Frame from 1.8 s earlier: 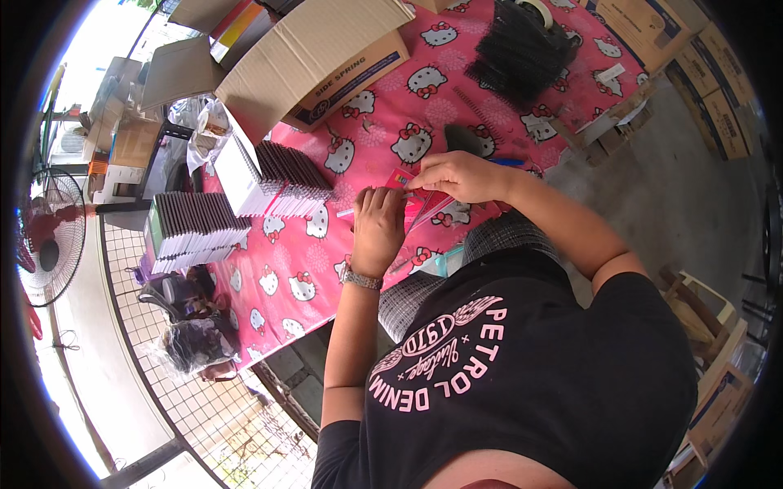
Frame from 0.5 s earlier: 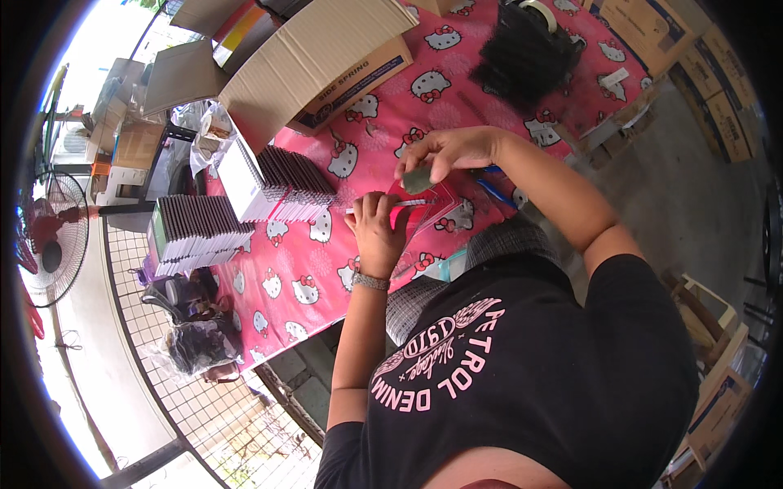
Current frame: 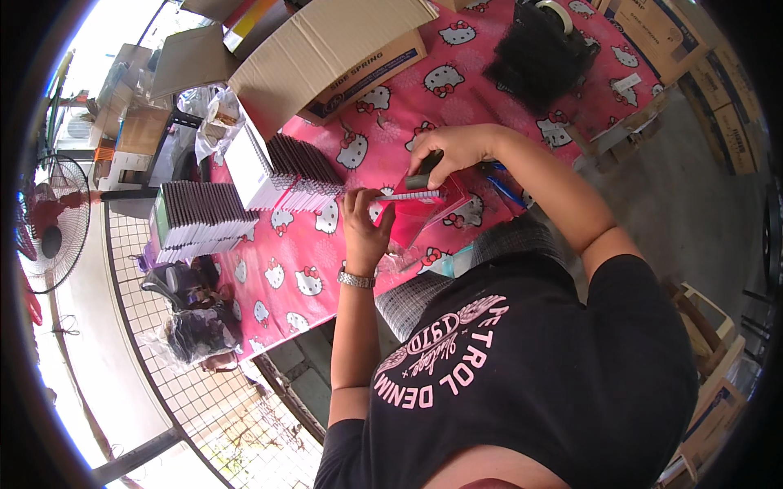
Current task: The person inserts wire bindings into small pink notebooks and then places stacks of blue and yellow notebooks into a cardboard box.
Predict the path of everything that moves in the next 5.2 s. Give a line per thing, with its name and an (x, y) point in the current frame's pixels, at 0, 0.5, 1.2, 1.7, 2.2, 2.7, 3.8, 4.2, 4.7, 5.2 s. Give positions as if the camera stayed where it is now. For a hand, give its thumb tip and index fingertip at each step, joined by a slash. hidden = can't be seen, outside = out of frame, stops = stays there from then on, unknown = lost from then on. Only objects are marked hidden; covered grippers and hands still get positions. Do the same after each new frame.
dark green rubber pad: (423, 172) (405, 178) (431, 144) (449, 130) stops
small pink notebook: (410, 204) (410, 205) (401, 190) (390, 202) (384, 206) (368, 192) (331, 270) stops
small pink notebook: hidden hidden (411, 219) (411, 219) (411, 219) (411, 219) (410, 197) (413, 202) (422, 207) (422, 203)
black spiral coil: (410, 196) (410, 196) (391, 179) (381, 193) (376, 202) (367, 183) hidden hidden hidden hidden
black spiral coil: (487, 112) (487, 112) (487, 112) hidden hidden hidden (483, 112) (473, 141) (431, 189) (431, 195)
left hand: (389, 209)/(380, 195) (392, 204)/(384, 193) (376, 206)/(369, 200) (374, 205)/(375, 203) (376, 214)/(375, 206) (368, 225)/(360, 213) (434, 220)/(427, 199) (417, 222)/(425, 210) (411, 203)/(410, 192) (416, 206)/(413, 196)
right hand: (433, 188)/(408, 177) (421, 188)/(395, 182) (416, 157)/(403, 123) (389, 198)/(384, 190) (374, 214)/(372, 204) (378, 225)/(380, 219) (484, 115)/(483, 99) (480, 146)/(466, 123) (436, 194)/(424, 178) (446, 190)/(435, 185)

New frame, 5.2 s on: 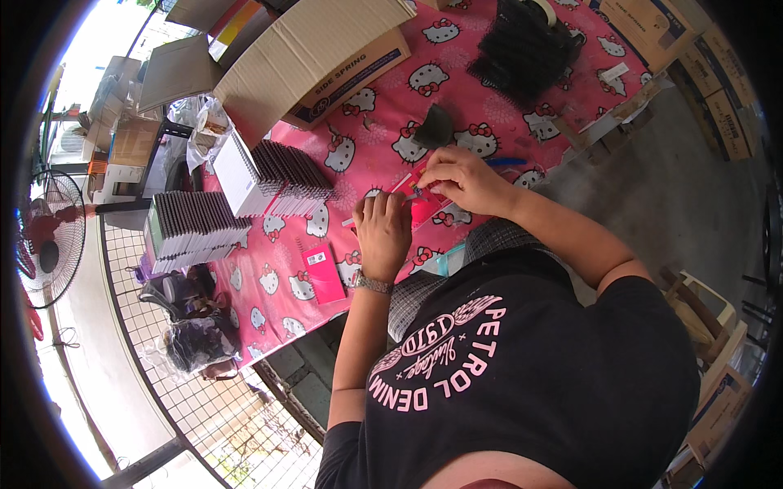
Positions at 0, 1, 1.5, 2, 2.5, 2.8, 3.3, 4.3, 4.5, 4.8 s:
dark green rubber pad: (434, 127) (414, 144) (411, 184) (410, 183) (402, 189) (396, 184) (389, 200) (435, 109) stops
blue-handled pliers: (503, 163) (503, 163) (503, 163) (503, 163) (503, 163) (503, 163) (474, 189) (419, 240) (386, 237) (378, 239)
small pink notebook: (410, 202) (394, 211) (392, 212) (400, 213) (399, 214) (399, 217) (400, 216) (397, 191) (401, 185) (397, 180)
black spiral coil: (420, 193) (406, 202) (398, 201) (406, 202) (406, 204) (403, 207) (399, 197) (391, 179) stops
left hand: (406, 205)/(402, 195) (404, 210)/(387, 203) (393, 210)/(378, 198) (398, 214)/(380, 201) (399, 217)/(381, 206) (396, 216)/(380, 204) (389, 211)/(374, 202) (373, 212)/(363, 207) (379, 205)/(369, 201) (372, 210)/(366, 203)
right hand: (434, 188)/(422, 183) (424, 163)/(405, 148) (435, 190)/(397, 192) (432, 184)/(399, 185) (426, 193)/(394, 192) (412, 199)/(389, 191) (413, 205)/(383, 204) (427, 235)/(417, 200) (408, 240)/(400, 207) (399, 237)/(391, 207)

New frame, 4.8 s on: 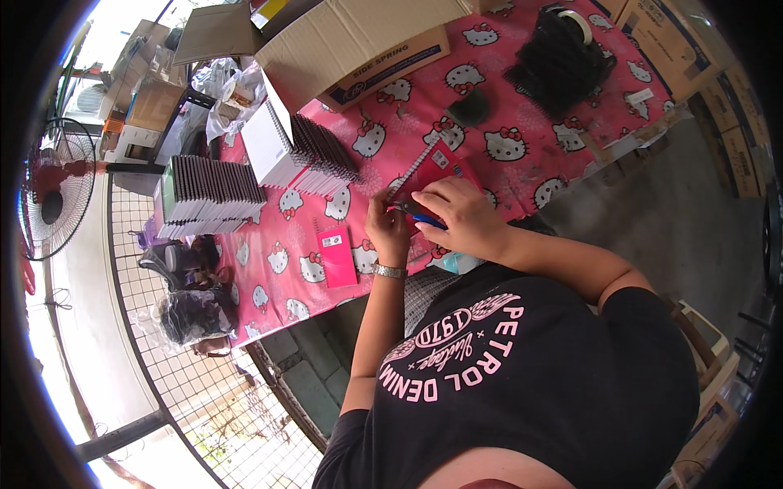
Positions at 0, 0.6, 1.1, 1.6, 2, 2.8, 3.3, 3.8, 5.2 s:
dark green rubber pad: (470, 108) (470, 108) (470, 108) (470, 108) (470, 108) (470, 108) (455, 163) (437, 167) (478, 112)
blue-handled pliers: (421, 216) (489, 169) (541, 148) (541, 148) (541, 148) (541, 148) (541, 148) (541, 148) (513, 173)
small pink notebook: (425, 171) (334, 243) (340, 254) stops
small pink notebook: hidden (425, 201) (422, 194) (436, 180) (438, 179) (416, 183) (429, 193) (431, 190) (429, 175)
black spiral coil: (416, 166) (338, 244) hidden hidden hidden hidden hidden hidden hidden
black spiral coil: hidden hidden (516, 86) (464, 150) (445, 161) (445, 179) (439, 187) (429, 184) (421, 163)
left hand: (395, 198)/(390, 191) (321, 248)/(324, 233) (443, 217)/(444, 202) (436, 186)/(427, 172) (438, 168)/(428, 158) (436, 184)/(432, 171) (439, 196)/(427, 182) (412, 195)/(402, 184) (402, 186)/(394, 176)
right hand: (423, 226)/(420, 195) (475, 185)/(475, 163) (520, 95)/(522, 90) (473, 158)/(462, 144) (454, 161)/(445, 151) (444, 145)/(440, 134) (462, 178)/(441, 173) (452, 173)/(426, 171) (511, 183)/(513, 160)

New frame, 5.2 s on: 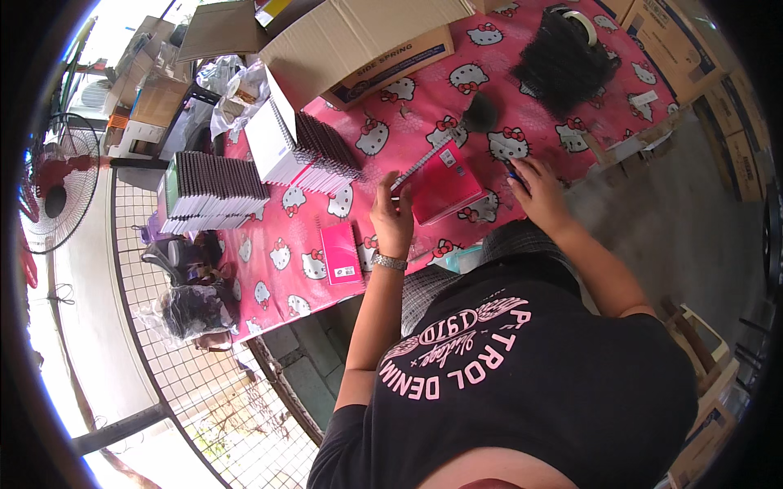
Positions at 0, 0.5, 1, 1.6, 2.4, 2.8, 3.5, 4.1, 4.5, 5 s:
dark green rubber pad: (480, 112) (480, 112) (480, 112) (480, 112) (480, 112) (480, 112) (480, 112) (480, 112) (470, 123) (459, 163)
blue-handled pliers: (514, 174) (423, 208) (441, 224) (548, 150) stops
small pink notebook: (429, 175) (427, 164) (426, 168) (335, 250) stops
black spiral coil: hidden hidden hidden (521, 92) (451, 158) (463, 164) (447, 176) (451, 182) (446, 189) (443, 187)
left hand: (403, 186)/(396, 176) (403, 193)/(399, 187) (400, 202)/(397, 190) (335, 255)/(322, 252) (421, 181)/(423, 168) (427, 189)/(428, 180) (440, 185)/(435, 175) (444, 190)/(440, 173) (437, 192)/(429, 180) (433, 195)/(421, 181)
right hand: (512, 183)/(514, 161) (428, 217)/(416, 189) (418, 216)/(416, 210) (517, 100)/(519, 94) (463, 161)/(455, 151) (469, 171)/(457, 151) (462, 174)/(450, 168) (455, 185)/(449, 162) (468, 143)/(465, 122) (469, 175)/(444, 170)

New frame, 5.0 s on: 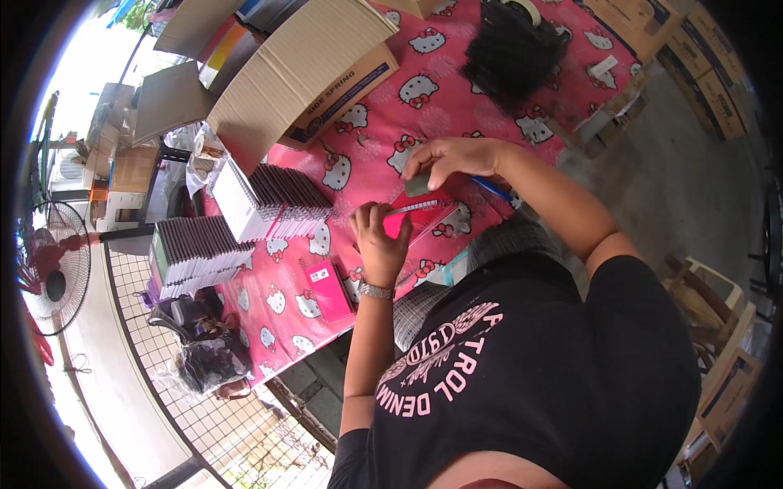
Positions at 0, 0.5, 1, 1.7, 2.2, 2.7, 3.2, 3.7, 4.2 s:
dark green rubber pad: (418, 185) (398, 193) (389, 200) (431, 131) stops
blue-handled pliers: (489, 187) (489, 187) (483, 190) (474, 196) (378, 252) (414, 240) (490, 170) stops
small pink notebook: (411, 218) (409, 214) (408, 216) (408, 201) (404, 185) (360, 247) (323, 286) stops
black spiral coil: (414, 207) (411, 203) (410, 206) (401, 190) (396, 180) (363, 244) hidden hidden hidden
black spiral coil: hidden hidden hidden hidden hidden hidden (485, 80) (466, 96) (440, 170)
left hand: (405, 216)/(390, 205) (391, 217)/(382, 204) (391, 216)/(379, 206) (382, 212)/(373, 206) (379, 217)/(373, 209) (346, 258)/(342, 248) (400, 232)/(393, 214) (416, 234)/(422, 217) (416, 233)/(421, 214)
right hand: (432, 193)/(409, 191) (419, 199)/(397, 195) (407, 206)/(387, 198) (481, 209)/(478, 178) (408, 247)/(389, 218) (430, 241)/(414, 218) (488, 89)/(488, 83) (471, 100)/(457, 88) (449, 173)/(438, 167)

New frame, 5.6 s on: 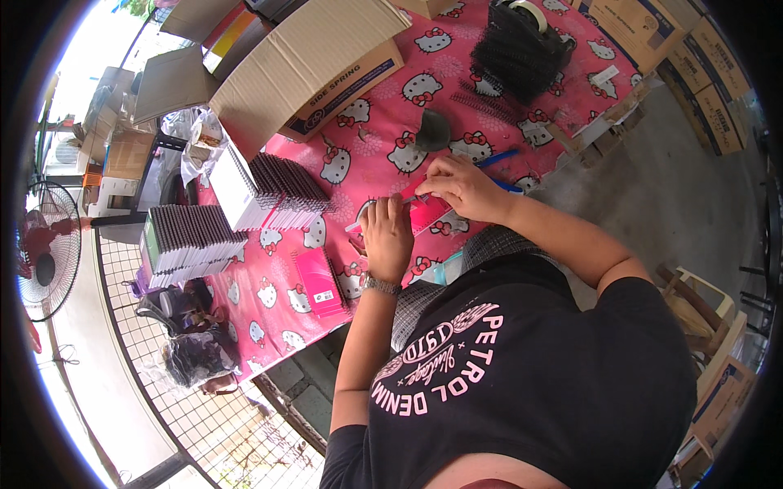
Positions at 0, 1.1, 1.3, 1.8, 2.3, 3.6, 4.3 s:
dark green rubber pad: (433, 130) (410, 178) (418, 186) (409, 185) (386, 196) (447, 127) (447, 127)
blue-handled pliers: (495, 170) (495, 170) (495, 170) (495, 170) hidden (380, 236) (461, 192)
small pink notebook: (414, 210) (399, 218) (408, 216) (404, 213) (400, 219) (391, 190) (315, 272)
black spiral coil: (417, 197) (410, 212) (414, 210) (405, 206) (402, 209) (385, 183) hidden
left hand: (406, 208)/(398, 199) (404, 221)/(392, 209) (412, 218)/(397, 206) (385, 221)/(376, 210) (384, 219)/(372, 208) (368, 218)/(366, 211) (309, 298)/(306, 293)
right hand: (435, 191)/(420, 187) (428, 188)/(410, 177) (428, 196)/(416, 190) (417, 200)/(404, 196) (407, 205)/(393, 201) (401, 240)/(387, 213) (470, 205)/(466, 180)

